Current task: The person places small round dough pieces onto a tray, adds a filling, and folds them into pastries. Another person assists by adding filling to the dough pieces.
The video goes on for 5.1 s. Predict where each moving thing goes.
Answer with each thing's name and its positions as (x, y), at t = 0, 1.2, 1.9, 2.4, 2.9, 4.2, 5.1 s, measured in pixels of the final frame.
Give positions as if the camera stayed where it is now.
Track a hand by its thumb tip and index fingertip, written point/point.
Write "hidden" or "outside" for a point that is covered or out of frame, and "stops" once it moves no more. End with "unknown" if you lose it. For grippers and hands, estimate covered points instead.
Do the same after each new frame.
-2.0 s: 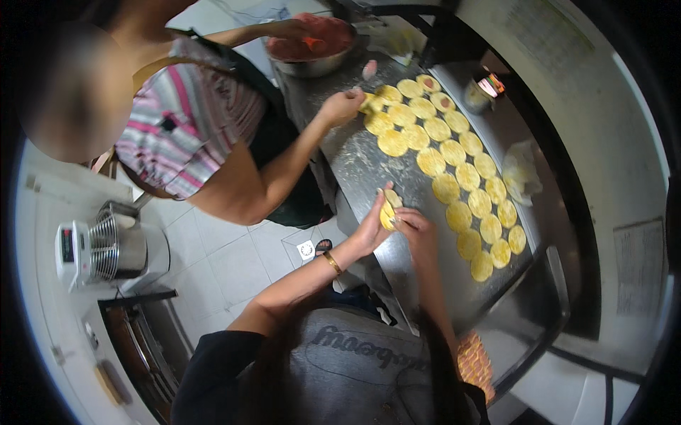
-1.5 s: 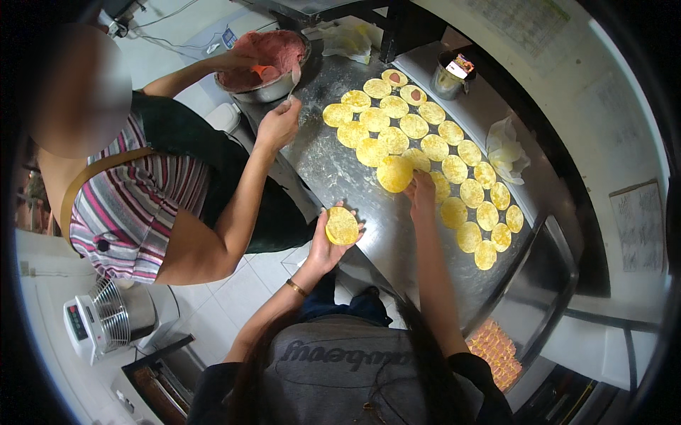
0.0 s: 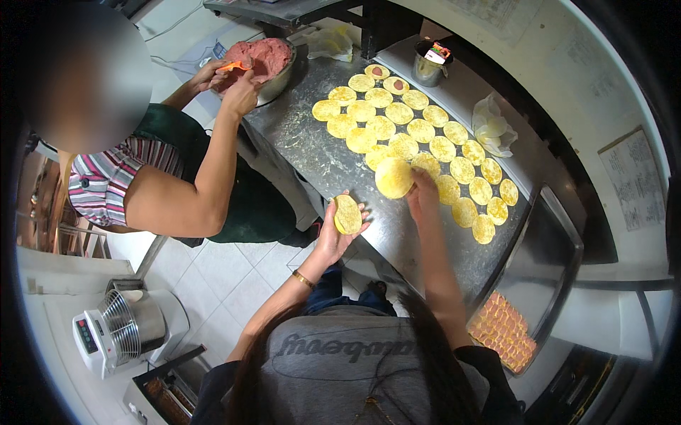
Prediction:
stack of yellow dough wrappers: (347, 215) (387, 234) (381, 240) (375, 247) (390, 236) (395, 246) (396, 249)
round yellow dough wrapper: hidden hidden (401, 216) (418, 193) (413, 190) stops
left hand: (331, 200)/(348, 192) (376, 218)/(392, 210) (366, 227)/(382, 219) (358, 232)/(378, 225) (375, 226)/(397, 223) (382, 231)/(400, 225) (383, 233)/(402, 228)
right hand: (412, 173)/(410, 169) (397, 243)/(395, 235) (417, 220)/(415, 214) (426, 217)/(427, 203) (393, 252)/(394, 240) (435, 236)/(440, 225) (445, 225)/(451, 224)

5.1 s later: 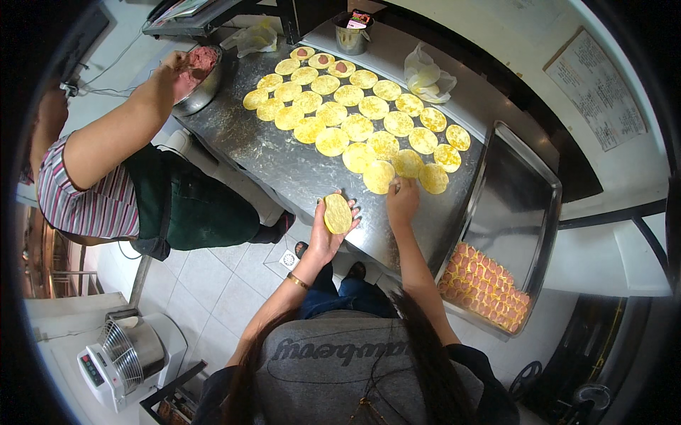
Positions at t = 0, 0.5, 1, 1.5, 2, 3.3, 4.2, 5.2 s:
stack of yellow dough wrappers: (337, 214) (342, 201) (352, 205) (353, 206) (342, 201) (238, 193) (245, 195) (283, 201)
round yellow dough wrapper: hidden hidden hidden (409, 188) (394, 182) stops
round yellow dough wrapper: hidden hidden hidden hidden hidden hidden (267, 165) (274, 192)
left hand: (319, 199)/(341, 192) (328, 190)/(347, 181) (337, 189)/(354, 182) (337, 189)/(359, 184) (329, 190)/(347, 181) (220, 184)/(240, 176) (225, 190)/(244, 177) (274, 193)/(282, 189)
right hand: (392, 183)/(399, 181) (345, 213)/(347, 201) (362, 210)/(359, 205) (423, 201)/(430, 190) (346, 210)/(347, 202) (256, 139)/(254, 127) (277, 154)/(272, 151) (289, 199)/(289, 194)

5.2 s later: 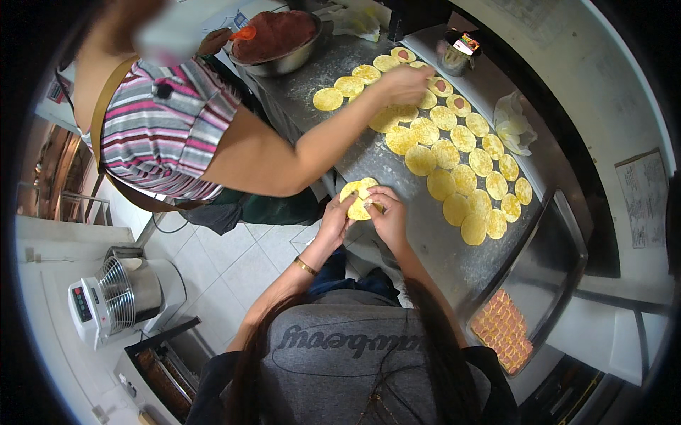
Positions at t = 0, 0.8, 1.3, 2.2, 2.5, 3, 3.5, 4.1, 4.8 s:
stack of yellow dough wrappers: (360, 204) (318, 193) (320, 194) (323, 183) (338, 179) (354, 175) (358, 177) (352, 173) (356, 196)
round yellow dough wrapper: (355, 193) (343, 122) stops
left hand: (353, 193)/(359, 191) (314, 198)/(306, 180) (317, 196)/(311, 181) (314, 183)/(309, 169) (325, 182)/(329, 177) (344, 180)/(350, 177) (349, 180)/(352, 178) (341, 178)/(342, 174) (343, 195)/(345, 193)
right hand: (368, 204)/(369, 200) (356, 132)/(359, 118) (351, 143)/(350, 131) (372, 151)/(376, 138) (369, 157)/(369, 143) (361, 187)/(359, 181) (368, 186)/(365, 181) (384, 158)/(380, 154) (389, 172)/(395, 168)

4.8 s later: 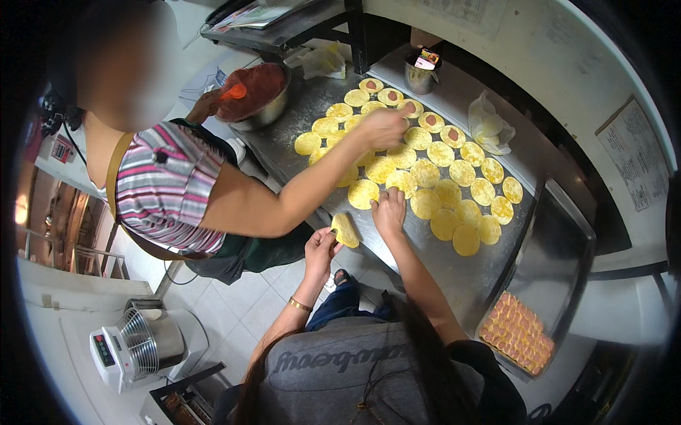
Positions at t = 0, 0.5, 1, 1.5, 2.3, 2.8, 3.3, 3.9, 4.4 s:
stack of yellow dough wrappers: (345, 229) (336, 232) (350, 221) (351, 224) (379, 225) (375, 225) (374, 233) (392, 240) (404, 245)
deep yellow dough wrapper: hidden hidden hidden hidden hidden (394, 216) (403, 222) (417, 226) (417, 226)
left hand: (332, 230)/(334, 229) (326, 235)/(326, 232) (343, 225)/(341, 221) (342, 227)/(341, 221) (371, 231)/(368, 225) (360, 229)/(358, 223) (364, 232)/(363, 225) (386, 243)/(382, 234) (390, 246)/(388, 239)
right hand: (376, 202)/(381, 197) (376, 200)/(381, 191) (355, 224)/(356, 216) (395, 218)/(398, 209) (387, 232)/(385, 226) (408, 215)/(406, 212) (409, 240)/(411, 230) (397, 247)/(399, 238) (430, 240)/(429, 236)

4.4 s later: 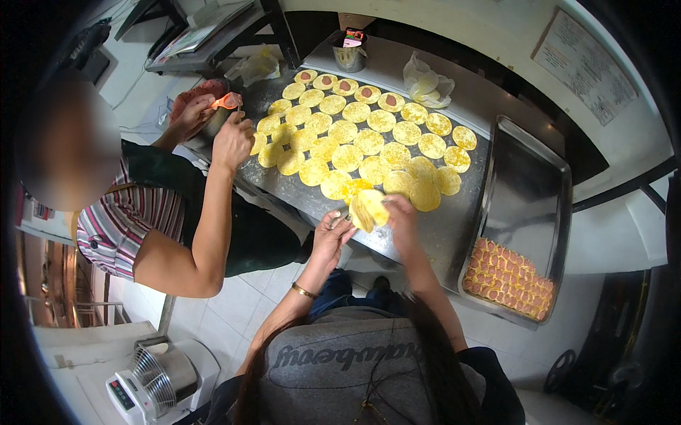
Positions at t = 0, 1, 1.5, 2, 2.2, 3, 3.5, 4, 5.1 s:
stack of yellow dough wrappers: (360, 215) (395, 301) (381, 369) (369, 415) outside (386, 364) (415, 291) (394, 264) (441, 246)
deep yellow dough wrapper: (373, 207) (406, 207) stops
round yellow dough wrapper: hidden hidden hidden hidden hidden hidden (445, 281) (438, 218) (431, 213)
left hand: (345, 218)/(342, 213) (406, 278)/(415, 279) (396, 368)/(401, 362) (363, 406)/(369, 403) outside (380, 354)/(379, 352) (400, 282)/(408, 274) (375, 261)/(382, 258) (396, 256)/(398, 251)
right hand: (384, 204)/(383, 200) (411, 383)/(416, 377) outside outside outside (391, 362)/(393, 360) (460, 283)/(454, 278) (455, 218)/(454, 210) (446, 238)/(443, 228)

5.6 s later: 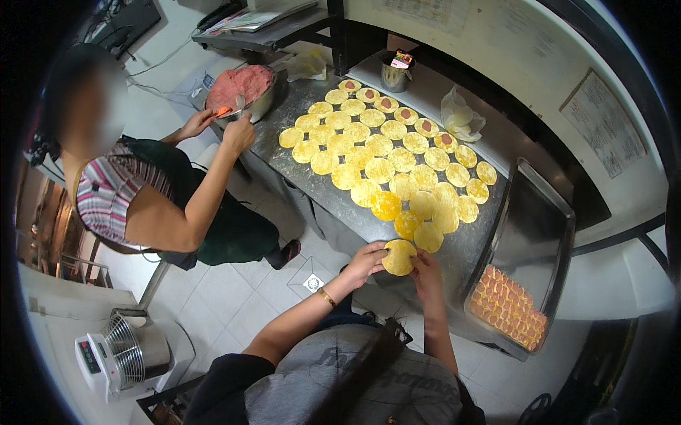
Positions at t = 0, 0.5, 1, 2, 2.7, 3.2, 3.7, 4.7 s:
stack of yellow dough wrappers: (399, 257) (435, 235) (449, 244) stops
dough wrapper with meat filling: (349, 86) (349, 86) (349, 86) hidden (380, 102) (424, 258) (429, 271) (443, 269)
left hand: (387, 251)/(391, 246) (397, 236)/(402, 232) (395, 232)/(401, 229) (345, 91)/(339, 92) (370, 101)/(374, 102) (411, 243)/(409, 244) (412, 268)/(417, 261) (420, 271)/(424, 259)
right hand: (412, 257)/(409, 249) (445, 240)/(445, 231) (445, 264)/(450, 254) (445, 276)/(453, 266) (444, 246)/(450, 237) (430, 262)/(429, 258) (422, 275)/(425, 265) (431, 277)/(437, 263)

